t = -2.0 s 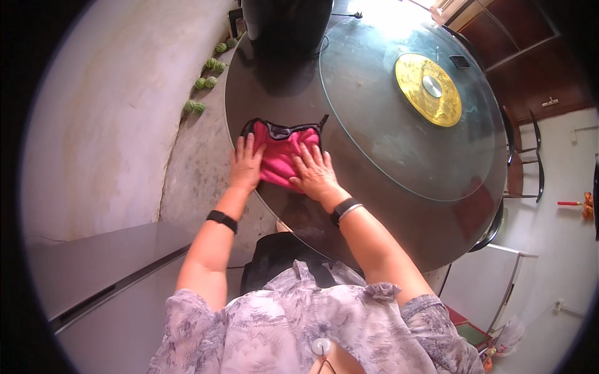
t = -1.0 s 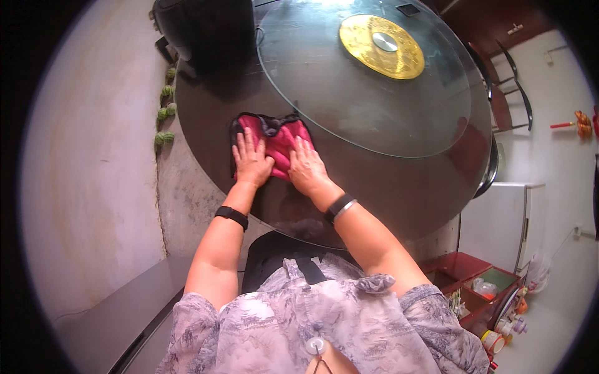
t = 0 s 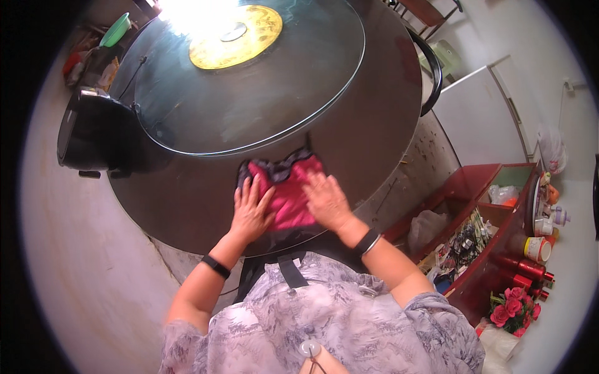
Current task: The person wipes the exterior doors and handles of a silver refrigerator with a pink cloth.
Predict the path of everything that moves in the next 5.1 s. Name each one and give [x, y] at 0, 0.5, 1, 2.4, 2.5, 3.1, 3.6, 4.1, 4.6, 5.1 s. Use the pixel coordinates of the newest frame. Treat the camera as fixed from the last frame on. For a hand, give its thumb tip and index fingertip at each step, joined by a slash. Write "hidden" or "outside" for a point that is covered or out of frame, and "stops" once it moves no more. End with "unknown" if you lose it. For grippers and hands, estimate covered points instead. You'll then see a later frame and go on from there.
pink cloth with dark trim: [285, 191] [360, 172] [303, 219] [213, 178] [204, 182] [230, 188] [179, 173] [200, 227] outside outside
left hand: [273, 215]/[273, 188] [344, 194]/[356, 173] [283, 238]/[296, 223] [201, 191]/[197, 172] [194, 195]/[188, 176] [214, 200]/[211, 177] [166, 184]/[163, 165] [183, 223]/[191, 219] [217, 366]/outside outside
right hand: [310, 202]/[307, 185] [375, 189]/[383, 171] [309, 242]/[328, 226] [217, 205]/[220, 178] [209, 207]/[210, 182] [221, 210]/[237, 183] [175, 196]/[174, 174] [190, 243]/[192, 238] outside outside

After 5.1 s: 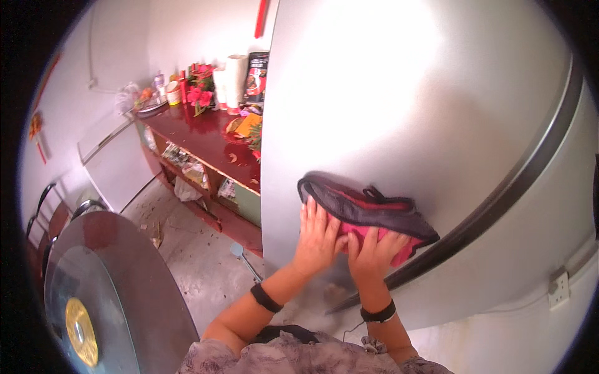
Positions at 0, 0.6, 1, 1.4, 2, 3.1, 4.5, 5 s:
pink cloth with dark trim: [365, 217] [350, 131] [331, 224] [409, 185] [362, 263] [351, 266] outside [444, 136]
left hand: [348, 236]/[338, 209] [324, 142]/[307, 113] [321, 233]/[320, 212] [389, 199]/[390, 179] [343, 271]/[350, 262] [328, 271]/[332, 262] outside [393, 156]/[418, 121]
right hand: [352, 233]/[377, 214] [333, 141]/[347, 115] [337, 238]/[341, 229] [402, 203]/[430, 188] [355, 276]/[371, 267] [342, 280]/[359, 270] outside [428, 159]/[468, 121]

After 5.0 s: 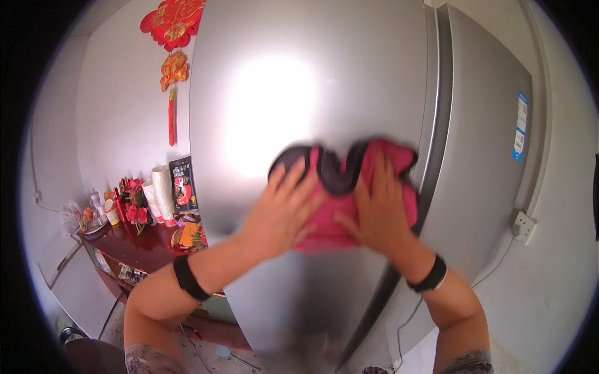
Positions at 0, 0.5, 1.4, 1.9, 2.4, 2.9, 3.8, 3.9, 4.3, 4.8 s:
pink cloth with dark trim: [343, 194] [313, 118] [267, 259] [297, 85] [355, 95] [369, 95] [233, 115] [249, 159] [289, 228] [357, 203]
left hand: [311, 228]/[318, 193] [277, 146]/[278, 102] [252, 279]/[241, 254] [249, 102]/[253, 61] [341, 134]/[329, 88] [339, 125]/[337, 80] [220, 172]/[199, 137] [234, 217]/[211, 180] [270, 266]/[259, 234] [331, 241]/[336, 213]
right hand: [338, 217]/[357, 173] [329, 118]/[336, 71] [275, 274]/[256, 249] [311, 89]/[315, 46] [371, 95]/[378, 65] [377, 116]/[393, 77] [231, 145]/[204, 100] [250, 199]/[225, 154] [302, 256]/[292, 222] [355, 228]/[378, 192]

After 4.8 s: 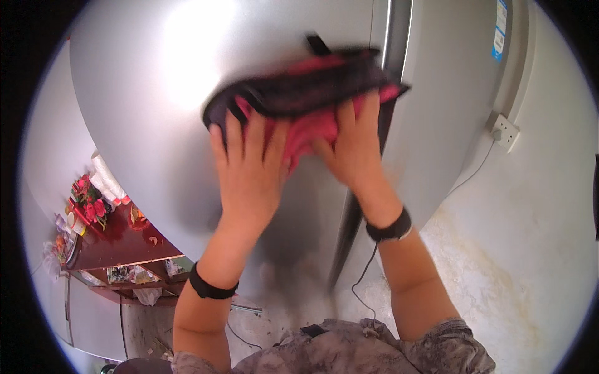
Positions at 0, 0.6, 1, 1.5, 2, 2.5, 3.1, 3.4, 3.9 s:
pink cloth with dark trim: [304, 103] [305, 233] [310, 145] [309, 262] [316, 184] [283, 261] [222, 221] [257, 272] [239, 243]
left hand: [282, 158]/[279, 122] [284, 256]/[291, 243] [292, 188]/[299, 161] [285, 276]/[298, 264] [291, 226]/[299, 207] [257, 281]/[256, 274] [206, 241]/[191, 225] [250, 281]/[239, 268] [235, 257]/[215, 243]
right hand: [308, 136]/[330, 85] [306, 250]/[322, 225] [312, 170]/[336, 135] [308, 272]/[320, 255] [312, 209]/[330, 184] [293, 276]/[292, 264] [222, 247]/[206, 237] [264, 281]/[256, 274] [265, 251]/[260, 243]

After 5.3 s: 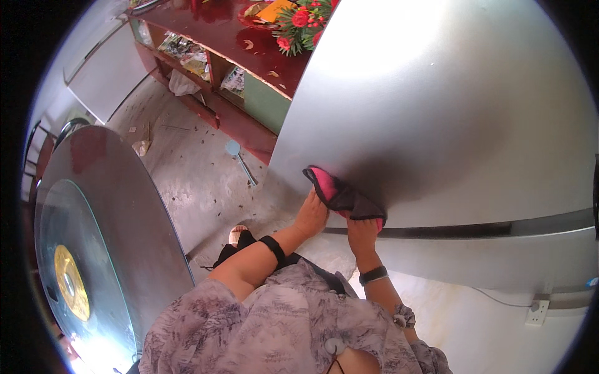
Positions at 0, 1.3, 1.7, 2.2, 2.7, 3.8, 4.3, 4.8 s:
pink cloth with dark trim: [343, 198] [343, 179] [375, 187] [362, 208] [486, 150] [422, 193] [419, 228] [500, 222]
left hand: [329, 210]/[332, 189] [328, 189]/[325, 165] [348, 199]/[355, 176] [344, 217]/[347, 200] [457, 151]/[476, 126] [408, 195]/[429, 191] [393, 216]/[413, 214] [459, 230]/[477, 219]
right hand: [350, 218]/[350, 207] [350, 202]/[348, 183] [380, 207]/[384, 192] [366, 226]/[369, 214] [460, 190]/[489, 178] [408, 212]/[431, 203] [415, 259]/[426, 249] [487, 232]/[503, 219]

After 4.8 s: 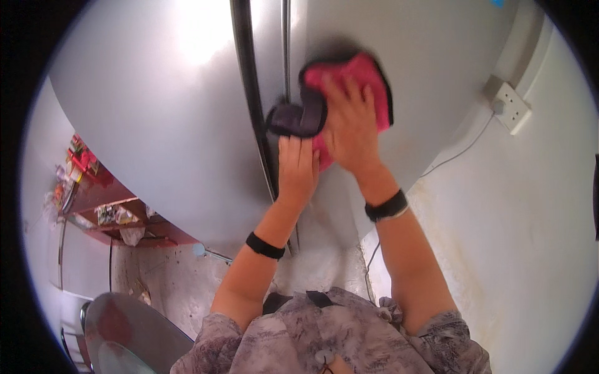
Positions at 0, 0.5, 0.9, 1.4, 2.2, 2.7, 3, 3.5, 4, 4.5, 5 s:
pink cloth with dark trim: [332, 105] [325, 187] [332, 95] [322, 191] [323, 227] [338, 222] [343, 226] [391, 104] [331, 172] [345, 84] [316, 202]
left hand: [314, 153]/[309, 130] [320, 214]/[312, 195] [310, 124]/[294, 98] [299, 204]/[296, 188] [292, 202]/[317, 198] [286, 201]/[278, 183] [289, 219]/[292, 199] [348, 93]/[348, 50] [299, 183]/[307, 167] [306, 104]/[313, 76] [296, 211]/[306, 198]
right hand: [327, 126]/[326, 101] [333, 189]/[326, 178] [321, 71]/[309, 42] [343, 191]/[331, 179] [364, 220]/[346, 220] [398, 194]/[400, 198] [413, 210]/[411, 194] [441, 122]/[459, 104] [327, 184]/[335, 168] [348, 105]/[342, 83] [319, 212]/[323, 204]

